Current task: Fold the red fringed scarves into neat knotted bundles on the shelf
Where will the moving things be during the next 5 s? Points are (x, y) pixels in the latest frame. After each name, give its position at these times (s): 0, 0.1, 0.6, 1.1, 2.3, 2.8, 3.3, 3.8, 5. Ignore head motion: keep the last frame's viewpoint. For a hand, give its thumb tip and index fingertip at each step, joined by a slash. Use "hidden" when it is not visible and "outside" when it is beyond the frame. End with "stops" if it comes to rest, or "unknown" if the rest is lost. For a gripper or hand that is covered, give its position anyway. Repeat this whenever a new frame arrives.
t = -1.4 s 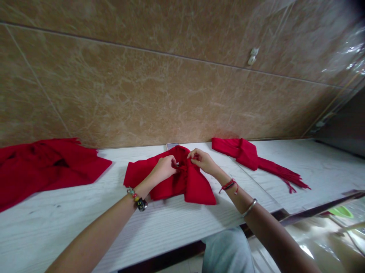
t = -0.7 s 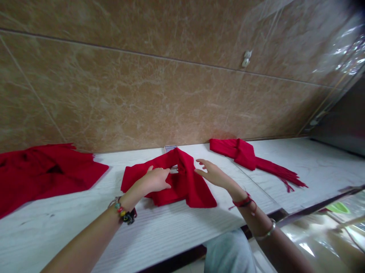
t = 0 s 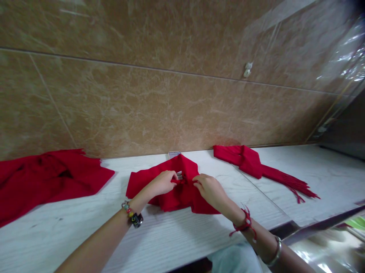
red fringed scarf: (185, 190) (184, 189) (186, 189) (193, 184) (195, 189) stops
left hand: (175, 184)/(178, 182) (176, 183)/(179, 181) (180, 182)/(179, 170) (193, 189)/(195, 184) (193, 194)/(194, 184) (190, 197)/(190, 189) (194, 201)/(194, 185) (194, 201)/(193, 185) unknown
right hand: (196, 183)/(191, 183) (197, 177)/(193, 177) (205, 173)/(199, 170) (215, 183)/(213, 189) (218, 179)/(215, 170) (238, 178)/(230, 172) (228, 180)/(225, 182) (226, 194)/(221, 197) (234, 190)/(225, 189)

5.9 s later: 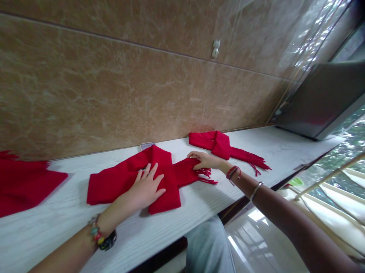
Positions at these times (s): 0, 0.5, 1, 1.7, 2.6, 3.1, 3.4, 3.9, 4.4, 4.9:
red fringed scarf: (165, 178) (165, 177) (165, 177) (164, 178) (163, 178) (162, 180) (162, 180) (162, 180) (162, 180) (161, 185)
left hand: (165, 187)/(164, 176) (183, 171)/(180, 161) (185, 175)/(186, 173) (183, 176)/(183, 173) (183, 176)/(185, 175) (145, 154)/(155, 153) (145, 154)/(155, 153) (170, 168)/(172, 168) (170, 171)/(173, 171) (165, 175)/(168, 173)
right hand: (193, 170)/(187, 161) (205, 172)/(197, 166) (203, 183)/(197, 185) (203, 175)/(199, 178) (217, 169)/(214, 173) (201, 180)/(196, 182) (211, 182)/(207, 184) (203, 183)/(197, 184) (204, 169)/(201, 170) (215, 167)/(215, 170)

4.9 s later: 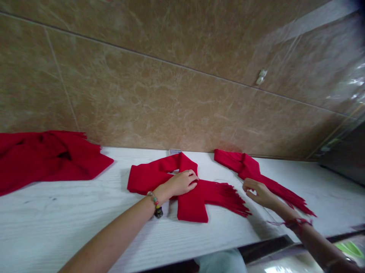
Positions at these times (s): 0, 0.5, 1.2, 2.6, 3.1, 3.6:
red fringed scarf: (190, 191) (187, 189) (188, 190) (192, 204) (192, 203) (193, 196)
left hand: (195, 183)/(197, 182) (139, 165)/(134, 160) (154, 157)/(153, 152) (162, 167)/(162, 164) (155, 168)/(152, 166) (153, 168)/(153, 166)
right hand: (246, 190)/(246, 193) (187, 157)/(186, 156) (198, 162)/(196, 159) (196, 166)/(194, 163) (190, 164)/(190, 161) (196, 159)/(194, 155)

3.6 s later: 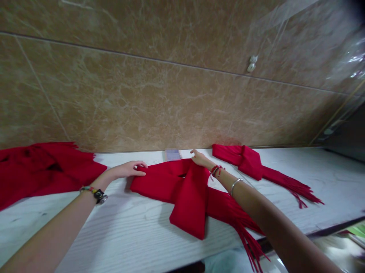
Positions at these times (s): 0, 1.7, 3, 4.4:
red fringed scarf: (192, 196) (189, 194) (191, 189) (197, 184)
left hand: (146, 172)/(148, 169) (191, 184)/(188, 169) (201, 178)/(202, 170) (195, 174)/(200, 174)
right hand: (192, 157)/(191, 153) (202, 169)/(206, 174) (213, 190)/(214, 191) (224, 202)/(213, 199)

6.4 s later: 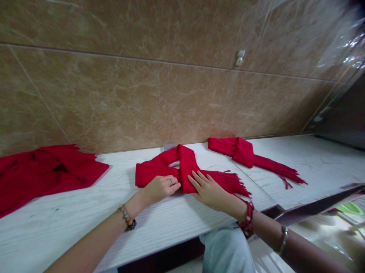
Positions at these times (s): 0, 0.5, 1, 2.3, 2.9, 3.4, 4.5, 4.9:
left hand: (177, 188)/(178, 189) (171, 183)/(174, 174) (149, 167)/(147, 159) (157, 171)/(156, 160) (178, 197)/(182, 180) (173, 193)/(178, 179) (181, 192)/(180, 172) (176, 191)/(177, 172)
right hand: (192, 193)/(188, 178) (191, 167)/(189, 158) (187, 157)/(187, 151) (184, 178)/(183, 162) (190, 194)/(190, 175) (194, 188)/(191, 174) (211, 194)/(201, 179) (211, 184)/(199, 183)

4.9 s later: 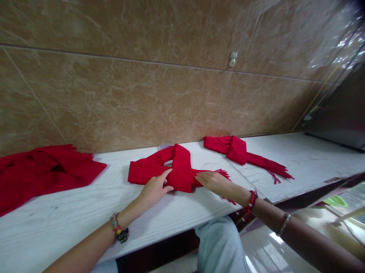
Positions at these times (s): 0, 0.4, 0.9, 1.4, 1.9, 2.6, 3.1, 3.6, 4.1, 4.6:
left hand: (172, 188)/(173, 170) (168, 190)/(170, 177) (147, 167)/(141, 156) (142, 172)/(140, 162) (157, 178)/(156, 164) (167, 186)/(172, 174) (142, 170)/(137, 161) (139, 174)/(141, 162) (169, 181)/(171, 174) (155, 172)/(151, 162)
right hand: (205, 181)/(194, 180) (222, 186)/(205, 182) (185, 148)/(186, 148) (185, 148)/(183, 148) (180, 169)/(178, 157) (193, 158)/(190, 152) (180, 146)/(182, 150) (179, 145)/(181, 145) (177, 145)/(177, 146) (186, 146)/(187, 142)

